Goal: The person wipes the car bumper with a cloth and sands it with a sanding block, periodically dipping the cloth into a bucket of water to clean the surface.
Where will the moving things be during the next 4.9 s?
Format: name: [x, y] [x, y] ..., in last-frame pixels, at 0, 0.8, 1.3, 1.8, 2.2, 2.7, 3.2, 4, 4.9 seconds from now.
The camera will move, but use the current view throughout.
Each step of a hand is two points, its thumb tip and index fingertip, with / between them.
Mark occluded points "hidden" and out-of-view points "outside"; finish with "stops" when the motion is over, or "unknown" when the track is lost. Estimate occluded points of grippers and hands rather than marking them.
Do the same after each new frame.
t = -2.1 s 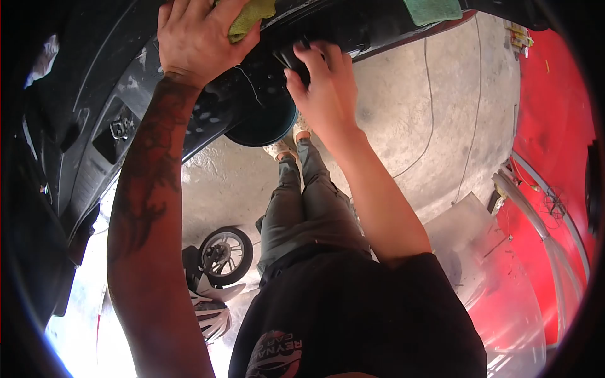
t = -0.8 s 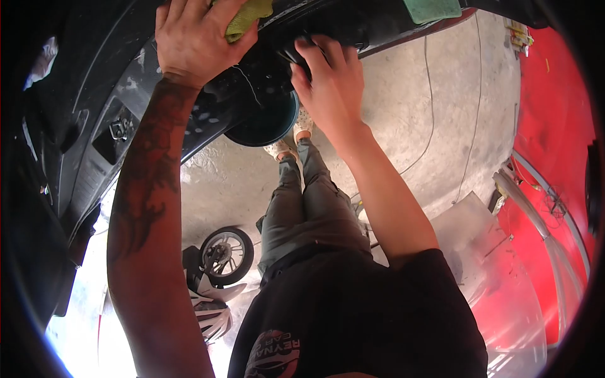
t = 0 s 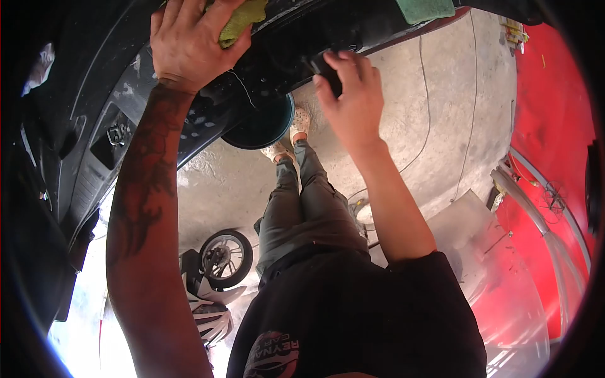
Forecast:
yellow-green cloth: [238, 19] [239, 12] [237, 5] [239, 10] [240, 10] [240, 13] [241, 12] [239, 17] [238, 20]
black sanding block: [326, 72] [323, 55] [319, 51] [323, 37] [326, 32] [331, 33] [327, 48] [322, 53] [291, 50]
right hand: [320, 79]/[324, 56] [320, 69]/[322, 48] [316, 62]/[319, 41] [321, 46]/[322, 23] [326, 41]/[324, 18] [330, 48]/[330, 26] [329, 61]/[326, 39] [320, 65]/[320, 44] [290, 65]/[290, 42]

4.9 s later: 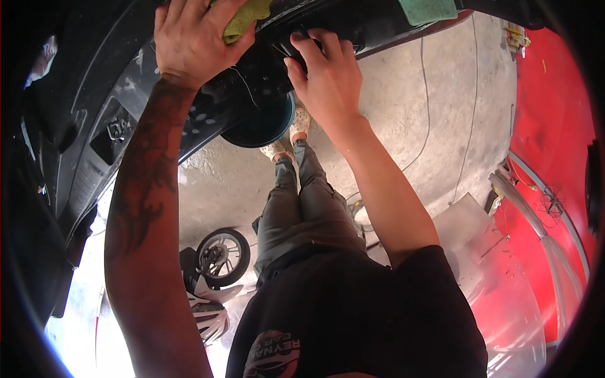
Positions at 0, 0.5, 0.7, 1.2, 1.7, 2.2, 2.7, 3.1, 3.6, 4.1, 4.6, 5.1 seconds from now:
black sanding block: [294, 49] [289, 69] [284, 54] [289, 57] [286, 57] [295, 44] [301, 63] [307, 60] [315, 54] [309, 36] [313, 52] [307, 42]
right hand: [293, 63]/[294, 41] [287, 82]/[288, 61] [281, 65]/[283, 42] [285, 65]/[290, 44] [277, 65]/[291, 46] [283, 58]/[296, 38] [298, 77]/[301, 55] [307, 76]/[306, 56] [314, 69]/[314, 48] [308, 53]/[307, 32] [310, 68]/[310, 49] [306, 56]/[304, 35]

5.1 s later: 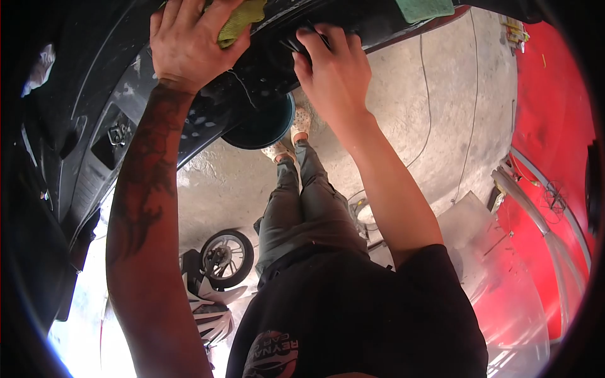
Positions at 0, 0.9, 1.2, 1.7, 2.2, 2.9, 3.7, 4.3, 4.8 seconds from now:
black sanding block: [303, 43] [312, 47] [311, 36] [323, 40] [333, 50] [325, 44] [314, 57] [300, 42] [294, 52]
right hand: [302, 57]/[300, 36] [311, 61]/[310, 41] [312, 49]/[311, 28] [324, 53]/[323, 33] [331, 60]/[330, 40] [323, 57]/[325, 37] [312, 66]/[312, 48] [301, 56]/[299, 35] [294, 61]/[293, 40]

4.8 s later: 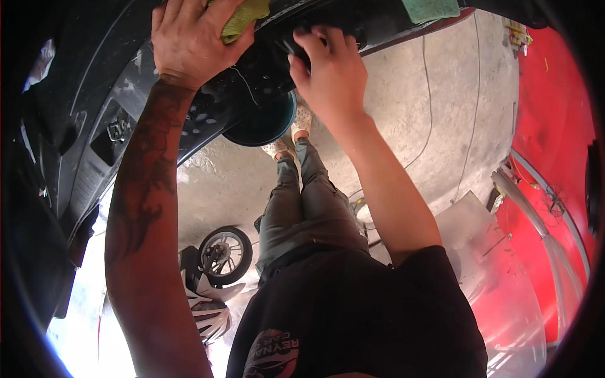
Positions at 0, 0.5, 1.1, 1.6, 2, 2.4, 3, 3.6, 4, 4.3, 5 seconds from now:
yellow-green cloth: [241, 16] [243, 15] [284, 202] [247, 262] [272, 290] [273, 290] [267, 295] [271, 290] [274, 292] [284, 294] [250, 299]
black sanding block: [298, 49] [293, 76] [312, 152] [250, 236] [268, 273] [266, 274] [261, 278] [265, 272] [265, 274] [278, 277] [240, 279]
green rectangular sponge: [431, 7] [431, 7] [431, 7] [429, 0] outside outside [291, 38] [368, 116] [298, 45] [306, 67] outside
left hand: [240, 23]/outside [240, 23]/outside [295, 203]/[273, 131] [253, 255]/[232, 242] [268, 283]/[256, 280] [268, 288]/[257, 284] [263, 291]/[251, 288] [267, 286]/[255, 282] [268, 289]/[257, 286] [279, 291]/[268, 288] [248, 298]/[230, 295]
right hand: [297, 59]/[297, 37] [292, 92]/[294, 71] [317, 167]/[312, 144] [435, 25]/outside [428, 17]/outside [436, 7]/outside [319, 42]/[288, 29] [372, 134]/[371, 99] [325, 51]/[283, 37] [337, 70]/[298, 64] outside

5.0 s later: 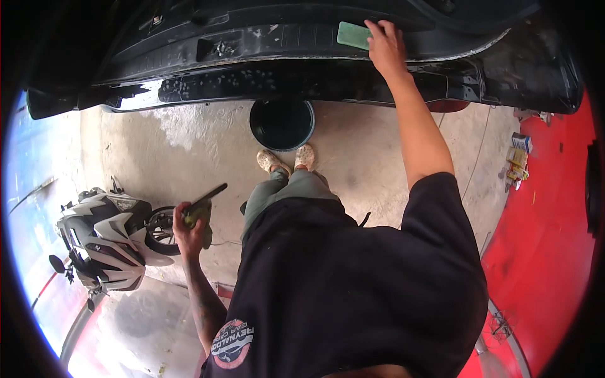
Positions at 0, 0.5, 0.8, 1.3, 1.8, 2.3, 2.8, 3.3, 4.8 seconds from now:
yellow-green cloth: [199, 220] [271, 183] [303, 170] [302, 90] [220, 217] [232, 257] [211, 240] [216, 245] [212, 242]
black sanding block: [207, 198] [290, 169] [331, 171] [354, 178] [327, 99] [323, 97] [315, 89] [318, 98] [322, 98]
left hand: [199, 218]/[189, 204] [280, 184]/[281, 158] [312, 176]/[326, 157] [318, 92]/[316, 84] [226, 207]/[223, 205] [231, 247]/[226, 244] [210, 233]/[205, 229] [216, 237]/[212, 232] [212, 233]/[207, 230]
right hand: [368, 36]/[366, 25] [290, 179]/[296, 167] [328, 175]/[335, 168] [348, 175]/[357, 167] [331, 112]/[328, 95] [328, 109]/[323, 95] [321, 102]/[317, 88] [321, 111]/[318, 96] [312, 106]/[321, 95]

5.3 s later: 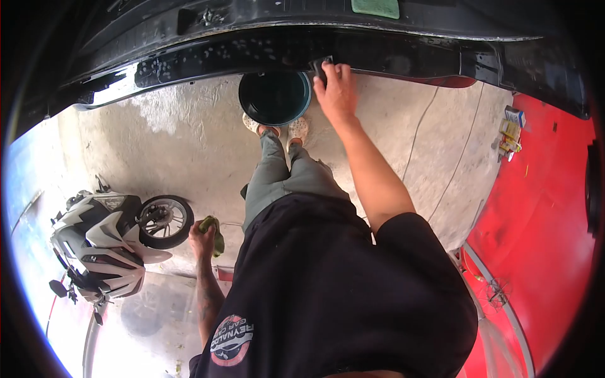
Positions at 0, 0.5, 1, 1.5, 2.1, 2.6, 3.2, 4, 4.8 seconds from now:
black sanding block: [322, 69] [327, 59] [332, 65] [322, 59] [334, 64] [328, 55] [325, 64] [323, 64] [308, 95]
right hand: [317, 79]/[324, 65] [334, 73]/[327, 58] [342, 75]/[331, 63] [332, 69]/[321, 56] [344, 73]/[332, 61] [336, 69]/[329, 55] [333, 74]/[326, 60] [325, 79]/[323, 66] [310, 107]/[313, 65]

